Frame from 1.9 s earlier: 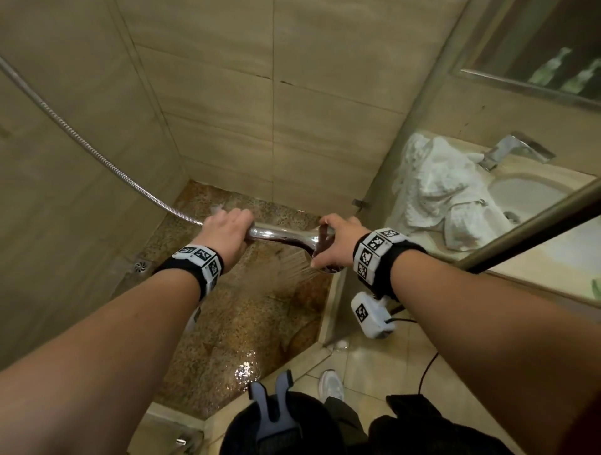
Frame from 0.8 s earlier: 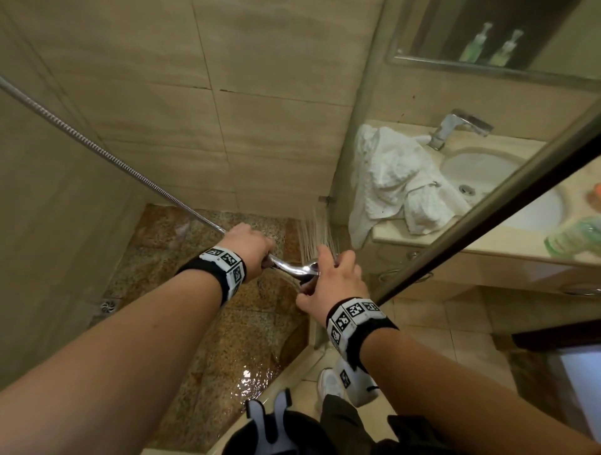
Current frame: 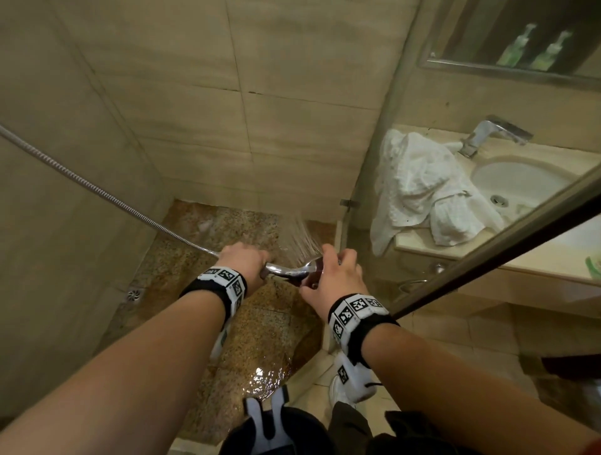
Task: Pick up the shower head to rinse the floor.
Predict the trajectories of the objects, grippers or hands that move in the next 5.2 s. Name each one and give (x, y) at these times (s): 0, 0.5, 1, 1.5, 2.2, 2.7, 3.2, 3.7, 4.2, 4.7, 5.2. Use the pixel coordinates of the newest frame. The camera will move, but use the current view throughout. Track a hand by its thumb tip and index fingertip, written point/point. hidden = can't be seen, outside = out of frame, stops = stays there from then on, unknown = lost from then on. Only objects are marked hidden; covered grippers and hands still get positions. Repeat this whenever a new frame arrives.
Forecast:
chrome handheld shower head: (291, 273) (257, 274) (245, 266) (215, 265) (196, 261) (201, 255) (202, 255) (195, 258) (187, 247) (183, 241) (204, 219)
left hand: (263, 274)/(261, 272) (230, 280)/(228, 273) (215, 272)/(215, 268) (186, 275)/(183, 272) (164, 270)/(162, 269) (173, 264)/(166, 264) (175, 265)/(167, 266) (167, 266)/(160, 265) (160, 254)/(153, 255) (157, 253)/(149, 257) (186, 237)/(174, 235)
right hand: (305, 283)/(324, 249) (269, 286)/(286, 250) (258, 276)/(272, 242) (230, 274)/(244, 240) (212, 266)/(223, 232) (217, 263)/(229, 227) (217, 263)/(228, 226) (211, 265)/(222, 227) (204, 252)/(213, 213) (210, 257)/(198, 205) (239, 232)/(218, 187)

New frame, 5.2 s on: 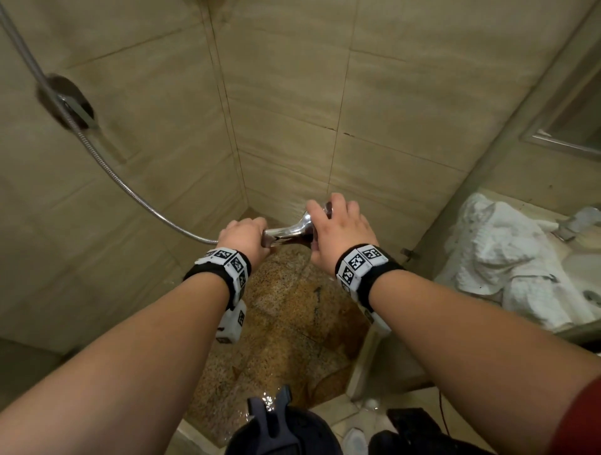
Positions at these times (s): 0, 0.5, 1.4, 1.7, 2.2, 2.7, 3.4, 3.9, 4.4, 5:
chrome handheld shower head: (292, 233) (323, 223) (301, 256) (272, 274) (210, 281) (202, 261) (187, 274) (224, 278) (289, 248) (281, 228)
left hand: (272, 243)/(264, 239) (295, 237)/(293, 221) (269, 263)/(277, 254) (235, 277)/(246, 268) (169, 281)/(180, 270) (160, 258)/(167, 252) (142, 262)/(156, 257) (183, 283)/(193, 272) (261, 274)/(258, 253) (259, 251)/(251, 239)
right hand: (319, 251)/(313, 210) (348, 247)/(353, 209) (315, 283)/(330, 250) (285, 304)/(299, 270) (228, 313)/(242, 275) (227, 287)/(238, 252) (209, 310)/(224, 268) (247, 309)/(254, 276) (315, 271)/(313, 239) (320, 236)/(297, 196)

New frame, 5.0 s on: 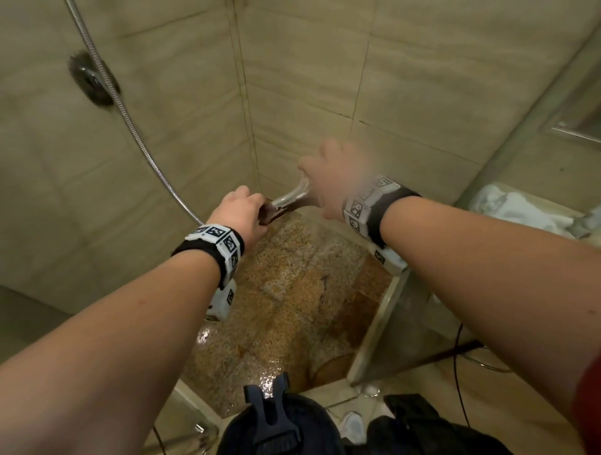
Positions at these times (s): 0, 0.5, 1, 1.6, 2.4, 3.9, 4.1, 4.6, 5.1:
chrome handheld shower head: (292, 200) (296, 192) (318, 194) (262, 232) (194, 226) (177, 237) (170, 242) (164, 252) (171, 257)
left hand: (270, 222)/(263, 210) (272, 220)/(265, 207) (291, 223)/(290, 204) (224, 243)/(240, 233) (147, 215)/(171, 207) (129, 223)/(156, 218) (121, 231)/(150, 226) (115, 243)/(144, 237) (121, 254)/(143, 246)
right hand: (330, 209)/(309, 170) (328, 205)/(312, 165) (340, 212)/(336, 175) (279, 256)/(288, 226) (214, 259)/(229, 226) (198, 274)/(213, 233) (193, 280)/(208, 240) (190, 289)/(202, 249) (198, 286)/(205, 251)

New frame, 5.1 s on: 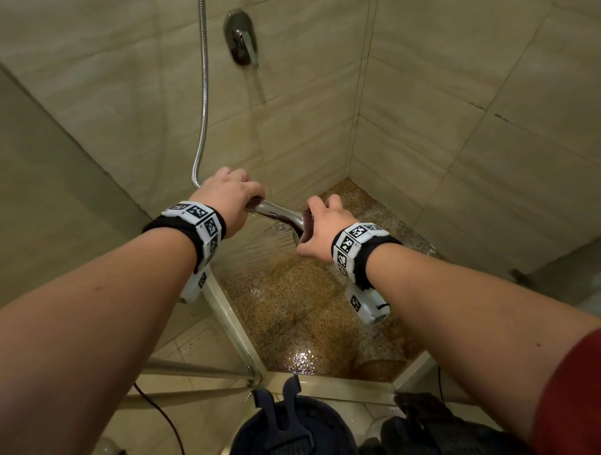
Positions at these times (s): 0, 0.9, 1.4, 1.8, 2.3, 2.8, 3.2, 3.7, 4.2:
chrome handheld shower head: (283, 215) (307, 201) (302, 189) (284, 188) (290, 178) (348, 196) (413, 197) (434, 214) (345, 221)
left hand: (244, 201)/(262, 199) (272, 219)/(278, 202) (263, 204)/(269, 188) (237, 185)/(256, 176) (241, 170)/(268, 159) (307, 205)/(321, 187) (371, 217)/(377, 198) (391, 229)/(400, 211) (312, 219)/(323, 211)
right hand: (301, 249)/(312, 218) (326, 224)/(326, 184) (320, 217)/(321, 175) (303, 216)/(308, 181) (311, 212)/(318, 181) (368, 223)/(370, 183) (435, 225)/(437, 188) (452, 244)/(460, 208) (357, 253)/(368, 215)

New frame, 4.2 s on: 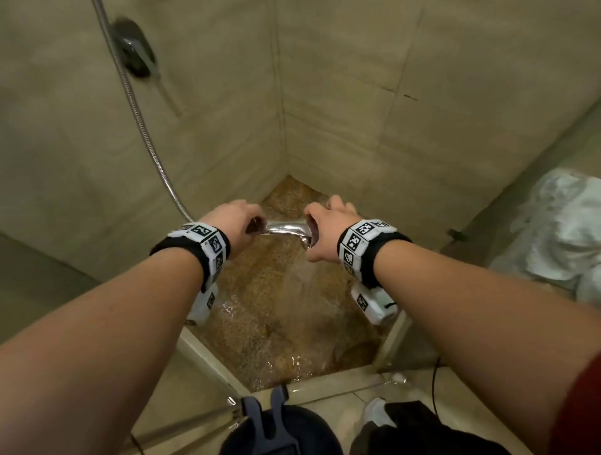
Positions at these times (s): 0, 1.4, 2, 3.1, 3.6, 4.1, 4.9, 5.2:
chrome handheld shower head: (287, 228) (310, 168) (384, 161) (405, 162) (319, 183) (231, 197) (253, 116) (272, 83)
left hand: (253, 233)/(263, 222) (272, 152)/(290, 143) (344, 156)/(357, 149) (374, 179)/(374, 163) (290, 196)/(297, 182) (194, 199)/(205, 188) (227, 121)/(233, 112) (250, 93)/(254, 84)
right hand: (306, 258)/(309, 216) (330, 202)/(338, 166) (411, 184)/(418, 152) (423, 185)/(429, 148) (336, 208)/(339, 175) (253, 221)/(253, 189) (274, 130)/(273, 106) (291, 94)/(287, 65)

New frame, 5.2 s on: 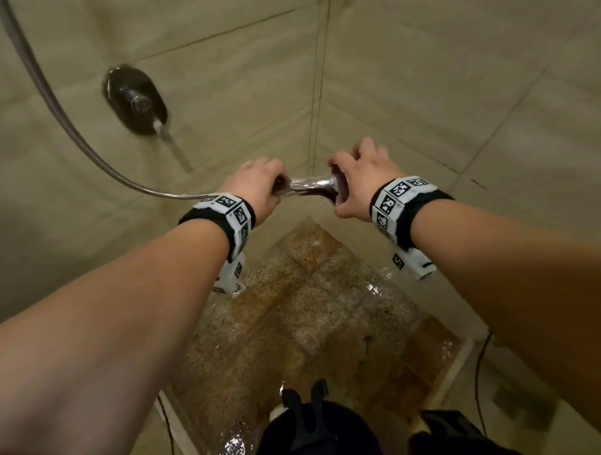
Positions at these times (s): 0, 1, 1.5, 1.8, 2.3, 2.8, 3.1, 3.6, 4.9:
chrome handheld shower head: (312, 187) (222, 197) (200, 228) (232, 202) (279, 123) outside outside (210, 36) (213, 123)
chrome shower faucet lever: (152, 118) (152, 118) (152, 118) (152, 118) (152, 118) (152, 118) hidden hidden (139, 102)
left hand: (279, 195)/(286, 184) (190, 209)/(197, 199) (171, 251)/(172, 237) (214, 231)/(208, 217) (268, 156)/(257, 142) (251, 66)/(236, 47) (228, 32)/(208, 8) (196, 74)/(188, 47) (154, 84)/(158, 127)
right hand: (337, 207)/(337, 166) (253, 210)/(238, 182) (237, 232)/(211, 208) (263, 204)/(232, 182) (307, 125)/(277, 99) outside outside (240, 49)/(216, 3) (235, 126)/(224, 100)

